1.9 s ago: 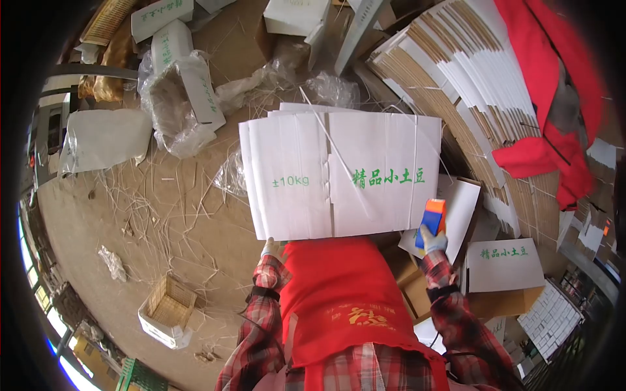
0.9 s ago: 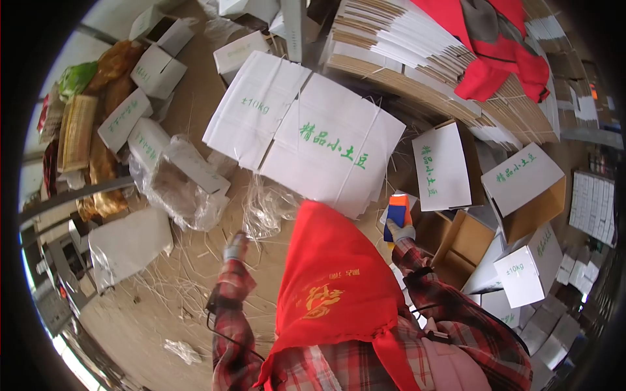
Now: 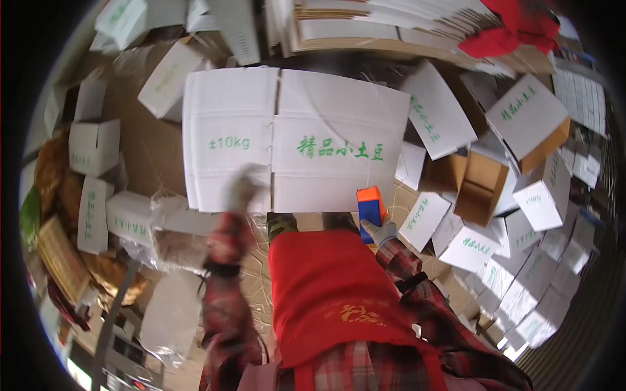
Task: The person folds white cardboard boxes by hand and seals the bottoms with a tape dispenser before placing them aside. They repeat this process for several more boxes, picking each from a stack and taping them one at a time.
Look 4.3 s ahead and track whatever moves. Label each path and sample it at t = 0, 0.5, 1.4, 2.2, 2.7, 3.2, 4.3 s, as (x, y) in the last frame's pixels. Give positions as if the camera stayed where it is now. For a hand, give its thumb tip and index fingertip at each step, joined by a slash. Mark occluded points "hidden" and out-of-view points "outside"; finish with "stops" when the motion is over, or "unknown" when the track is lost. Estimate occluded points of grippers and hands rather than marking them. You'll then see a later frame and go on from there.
orange and blue tape dispenser: (371, 212) (395, 208) (410, 188) (503, 224) (427, 126) (353, 24) (431, 227)
white cardboard box: (295, 142) (295, 142) (290, 146) (316, 221) (320, 183) (282, 182) (323, 204)
left hand: (259, 183)/(265, 177) (309, 184)/(304, 170) (259, 155)/(238, 145) (179, 281)/(193, 270) (330, 215)/(309, 168) (387, 285)/(375, 252) (272, 312)/(276, 280)
right hand: (362, 221)/(372, 213) (387, 206)/(389, 211) (401, 188)/(409, 193) (491, 236)/(502, 219) (391, 161)/(438, 136) (305, 75)/(356, 47) (417, 256)/(429, 231)

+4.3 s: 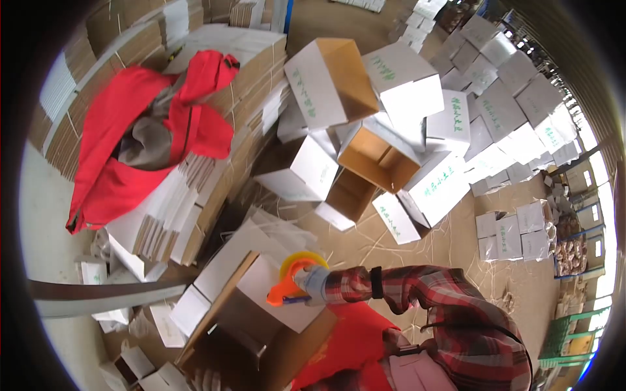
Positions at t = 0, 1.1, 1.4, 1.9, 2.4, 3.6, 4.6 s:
orange and blue tape dispenser: (295, 281) (273, 280) (266, 285) (228, 359) (237, 356) (255, 330) (372, 270)
white cardboard box: (254, 323) (244, 329) (230, 342) (231, 334) (217, 362) (235, 327) (309, 303)
left hand: (229, 383)/(220, 370) (266, 367)/(265, 354) (199, 363)/(181, 359) (198, 345)/(181, 343) (222, 370)/(228, 362) (220, 338)/(199, 336) (249, 322)/(226, 318)
right hand: (307, 302)/(300, 281) (275, 295)/(269, 271) (281, 305)/(271, 270) (243, 368)/(240, 349) (246, 364)/(241, 350) (260, 336)/(263, 318) (364, 280)/(364, 273)

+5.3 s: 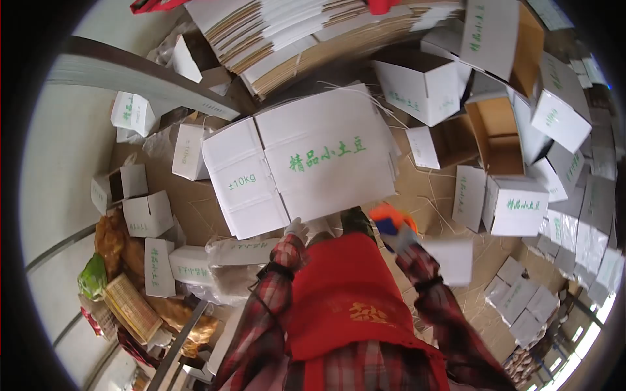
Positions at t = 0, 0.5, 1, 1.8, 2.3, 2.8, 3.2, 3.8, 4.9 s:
orange and blue tape dispenser: (391, 222) (357, 161) (423, 153) (479, 170) (450, 193) (469, 201) (435, 189) (496, 158) (314, 169)
white cardboard box: (298, 164) (298, 158) (299, 169) (268, 154) (290, 152) (325, 165) (335, 173) (345, 172) (330, 148)
left hand: (298, 217)/(303, 221) (286, 209)/(296, 210) (230, 224)/(249, 214) (378, 207)/(384, 201) (378, 255)/(373, 223) (379, 157)/(380, 165) (305, 179)/(315, 165) (359, 192)/(386, 186) (300, 111)/(298, 93)
right hand: (383, 232)/(391, 220) (353, 182)/(359, 159) (401, 183)/(424, 151) (466, 170)/(471, 169) (438, 197)/(445, 191) (460, 210)/(467, 204) (416, 210)/(436, 193) (488, 156)/(490, 159) (316, 185)/(319, 166)

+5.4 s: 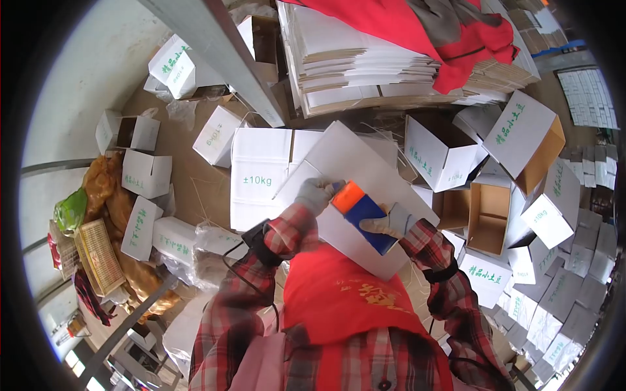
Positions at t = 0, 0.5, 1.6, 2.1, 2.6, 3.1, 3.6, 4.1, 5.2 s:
orange and blue tape dispenser: (362, 212) (373, 221) (392, 231) (396, 231) (450, 276) (417, 240) (419, 353) (400, 248) (406, 242)
white cardboard box: (354, 195) (361, 197) (362, 201) (360, 208) (350, 214) (307, 192) (436, 309) (412, 291) (412, 291)
white cardboard box: (274, 171) (274, 171) (274, 171) (274, 171) (274, 171) (274, 171) (274, 171) (340, 185) (386, 261)
left hand: (340, 182)/(343, 185) (292, 138)/(291, 140) (301, 141)/(305, 143) (292, 164)/(289, 152) (366, 179)/(370, 155) (338, 167)/(342, 150) (403, 282)/(405, 279) (269, 222)/(276, 216) (255, 218)/(282, 214)
right hand: (364, 229)/(361, 214) (372, 235)/(379, 206) (390, 242)/(402, 230) (394, 236)/(400, 222) (450, 285)/(452, 279) (416, 242)/(414, 234) (421, 353)/(416, 352) (390, 257)/(400, 257) (385, 253)/(413, 244)

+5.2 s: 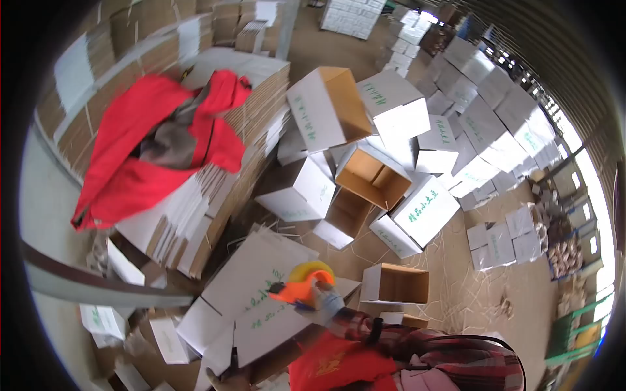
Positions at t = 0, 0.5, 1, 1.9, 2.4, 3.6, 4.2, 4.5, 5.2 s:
orange and blue tape dispenser: (303, 285) (278, 232) (259, 234) (339, 274) (338, 272) (269, 301) (274, 320) (264, 318) (279, 316)
white cardboard box: (259, 323) (290, 320) (263, 326) (273, 304) (279, 300) (244, 304) (234, 322) (230, 323) (262, 316)
left hand: (214, 365)/(225, 350) (240, 318)/(210, 321) (319, 316)/(303, 310) (278, 348)/(276, 337) (316, 314)/(322, 295) (243, 300)/(227, 289) (247, 324)/(258, 320) (216, 334)/(216, 329) (233, 335)/(221, 329)
right hand: (300, 306)/(309, 281) (271, 253)/(278, 239) (253, 254)/(261, 240) (339, 294)/(339, 268) (337, 279)/(342, 270) (281, 308)/(271, 293) (285, 325)/(280, 312) (275, 325)/(273, 313) (282, 322)/(280, 307)

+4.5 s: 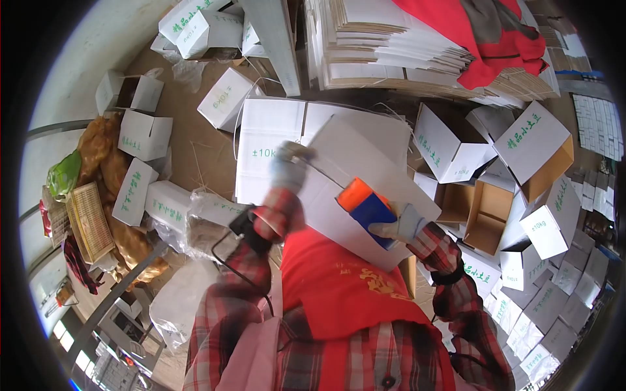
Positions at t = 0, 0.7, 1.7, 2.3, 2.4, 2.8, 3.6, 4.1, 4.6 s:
orange and blue tape dispenser: (368, 208) (372, 218) (419, 240) (396, 341) (392, 331) (393, 243) (395, 260) (460, 234) (451, 248)
white cardboard box: (357, 186) (357, 199) (377, 209) (458, 311) (455, 307) (422, 292) stops
white cardboard box: (293, 127) (293, 127) (293, 127) (293, 127) (293, 127) (293, 127) (344, 154) (366, 141) (415, 246)
left hand: (299, 156)/(307, 154) (294, 163)/(290, 145) (321, 145)/(301, 126) (438, 293)/(443, 279) (402, 270)/(400, 259) (284, 203)/(290, 209) (285, 195)/(293, 197) (348, 146)/(366, 155) (259, 222)/(276, 227)
right hand: (374, 229)/(376, 213) (371, 228)/(379, 213) (421, 241)/(425, 237) (404, 336)/(397, 338) (396, 326)/(391, 331) (383, 251)/(393, 250) (383, 263)/(391, 264) (445, 236)/(457, 232) (421, 255)/(451, 245)

